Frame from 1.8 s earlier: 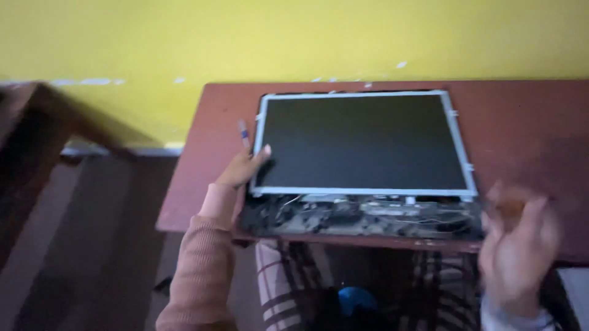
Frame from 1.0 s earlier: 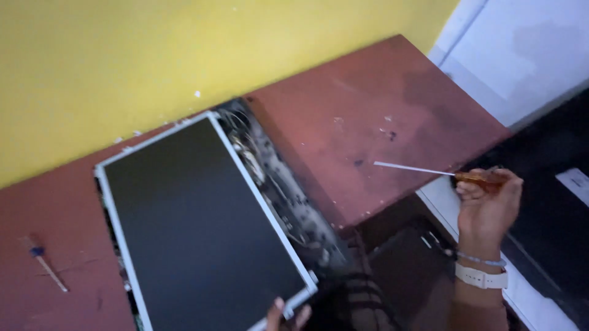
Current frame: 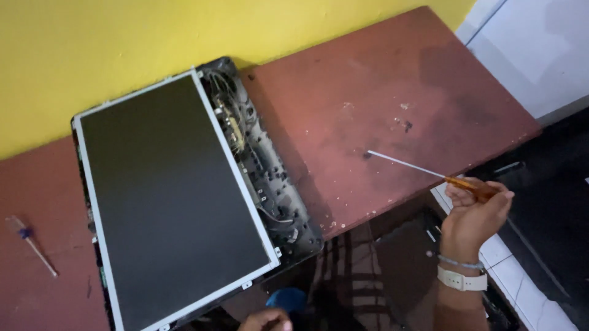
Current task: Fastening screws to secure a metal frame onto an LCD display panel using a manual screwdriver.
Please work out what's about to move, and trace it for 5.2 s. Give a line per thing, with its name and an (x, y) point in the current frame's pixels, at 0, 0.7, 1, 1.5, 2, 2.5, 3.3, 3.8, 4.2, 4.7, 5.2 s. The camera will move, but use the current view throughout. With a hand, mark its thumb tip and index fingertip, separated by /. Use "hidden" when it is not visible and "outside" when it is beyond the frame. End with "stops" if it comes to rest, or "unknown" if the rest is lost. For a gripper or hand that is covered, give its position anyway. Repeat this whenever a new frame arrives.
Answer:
orange-handled screwdriver: (442, 177) (353, 209) (303, 220) (299, 225) (384, 229) (371, 239) (371, 194) (231, 271) (205, 284) (208, 289) (207, 303)
small black screw: (367, 154) (267, 212) (227, 229) (221, 235) hidden hidden hidden hidden hidden hidden hidden
left hand: (286, 319)/(284, 317) (226, 226)/(259, 204) (176, 257)/(196, 226) (191, 258)/(190, 242) (153, 295)/(139, 301) (158, 305)/(142, 312) (251, 276)/(259, 270) (221, 296)/(232, 270) (224, 306)/(232, 278) (222, 306)/(231, 279) (220, 304)/(225, 302)
right hand: (509, 195)/(489, 184) (419, 204)/(396, 197) (361, 211)/(348, 200) (359, 220)/(348, 201) (403, 230)/(417, 218) (401, 220)/(398, 241) (391, 172)/(369, 186) (248, 260)/(227, 225) (215, 279)/(199, 230) (221, 285)/(206, 243) (211, 320)/(192, 292)

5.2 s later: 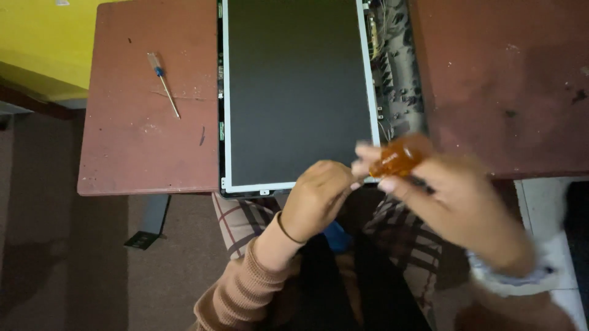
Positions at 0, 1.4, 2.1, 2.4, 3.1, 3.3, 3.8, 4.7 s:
orange-handled screwdriver: (379, 167) (379, 187) (377, 185) (370, 187) (372, 171) (367, 166) outside outside
left hand: (355, 183)/(357, 184) (350, 172)/(355, 181) (347, 169)/(356, 180) (349, 183)/(354, 192) (363, 187)/(369, 168) (355, 186)/(365, 182) (388, 172)/(381, 140) (344, 150)/(336, 130)
right hand: (380, 183)/(364, 153) (350, 182)/(372, 190) (385, 191)/(371, 160) (402, 221)/(386, 183) (408, 194)/(392, 150) (379, 196)/(379, 158) outside outside

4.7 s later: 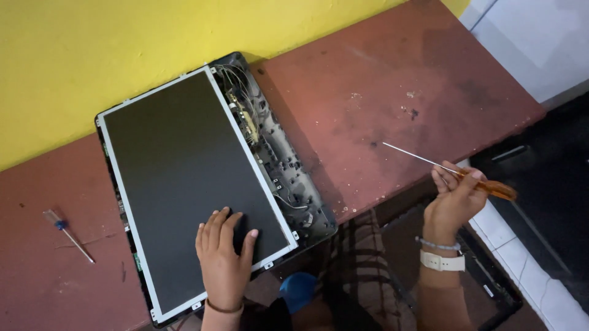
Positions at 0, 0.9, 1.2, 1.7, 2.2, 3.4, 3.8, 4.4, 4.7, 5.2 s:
orange-handled screwdriver: (456, 173) (344, 211) (323, 218) (302, 253) (324, 268) (196, 299) (150, 323) (150, 329) outside (175, 326)
small black screw: (382, 143) (237, 237) (229, 246) (213, 262) (196, 281) hidden hidden hidden hidden hidden
left hand: (253, 231)/(240, 216) (234, 247)/(234, 232) (205, 242)/(218, 237) (171, 260)/(198, 273) (172, 278)/(202, 288) (164, 324)/(165, 318) (183, 312)/(182, 309) (176, 326)/(176, 316) (172, 324)/(176, 320) (188, 314)/(189, 310)
right hand: (480, 171)/(465, 170) (365, 203)/(355, 197) (342, 212)/(333, 205) (317, 260)/(321, 235) (346, 282)/(343, 248) (212, 309)/(197, 304) outside/(150, 328) outside outside outside

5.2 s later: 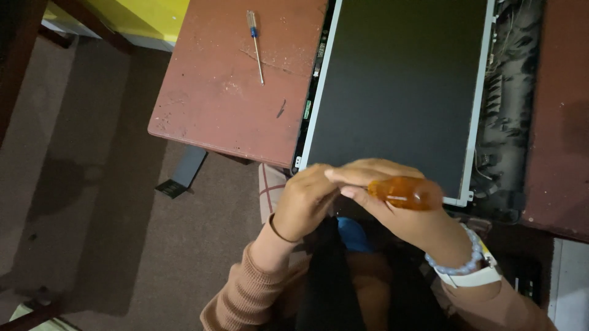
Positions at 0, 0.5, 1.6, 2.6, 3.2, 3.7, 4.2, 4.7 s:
LCD panel with metal frame in black housing: (421, 81) (421, 81) (421, 81) (421, 81) (421, 81) (415, 81) (363, 103) (398, 67)
orange-handled screwdriver: (377, 188) (358, 177) (359, 173) (349, 177) (340, 177) (506, 222) (563, 204) outside
left hand: (344, 186)/(348, 184) (341, 184)/(345, 178) (338, 179)/(346, 178) (344, 188)/(344, 180) (342, 185)/(328, 189) (318, 139)/(304, 123) (334, 203)/(313, 187) (461, 190)/(449, 204)
right hand: (339, 192)/(333, 177) (330, 180)/(347, 177) (347, 180)/(341, 174) (394, 206)/(342, 141) (340, 209)/(308, 139) (494, 211)/(506, 190) outside/(577, 191) outside

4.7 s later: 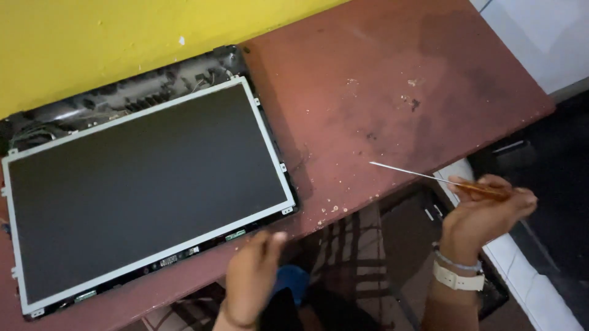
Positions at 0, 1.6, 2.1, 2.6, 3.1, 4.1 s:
orange-handled screwdriver: (451, 182) hidden (432, 260) hidden hidden (381, 271)
small black screw: hidden (260, 236) (287, 212) (255, 224) (294, 219) (294, 209)
left hand: (277, 229)/(280, 244) (257, 233)/(266, 232) (257, 234)/(267, 232) (254, 226)/(265, 226) (291, 220)/(298, 225) (289, 212)/(304, 216)

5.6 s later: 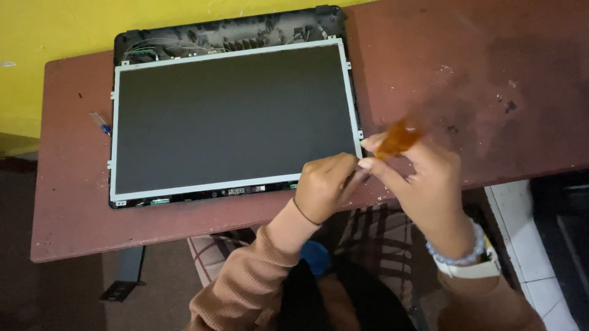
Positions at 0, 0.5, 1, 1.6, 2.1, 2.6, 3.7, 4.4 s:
LCD panel with metal frame in black housing: (234, 110) (234, 110) (234, 110) (234, 110) (234, 110) (234, 110) (231, 106) (242, 153)
orange-handled screwdriver: (385, 150) (390, 147) (386, 148) (389, 159) (393, 152) (388, 140) (571, 185) hidden
left hand: (367, 167)/(350, 176) (367, 169)/(359, 177) (363, 168)/(363, 171) (363, 169)/(365, 166) (366, 175)/(365, 163) (365, 163)/(368, 169) (160, 155)/(109, 156) (280, 288)/(249, 271)
right hand: (365, 155)/(372, 147) (376, 158)/(361, 145) (363, 159)/(352, 146) (364, 164)/(366, 160) (371, 156)/(383, 153) (411, 120)/(400, 101) outside (447, 128)/(453, 126)

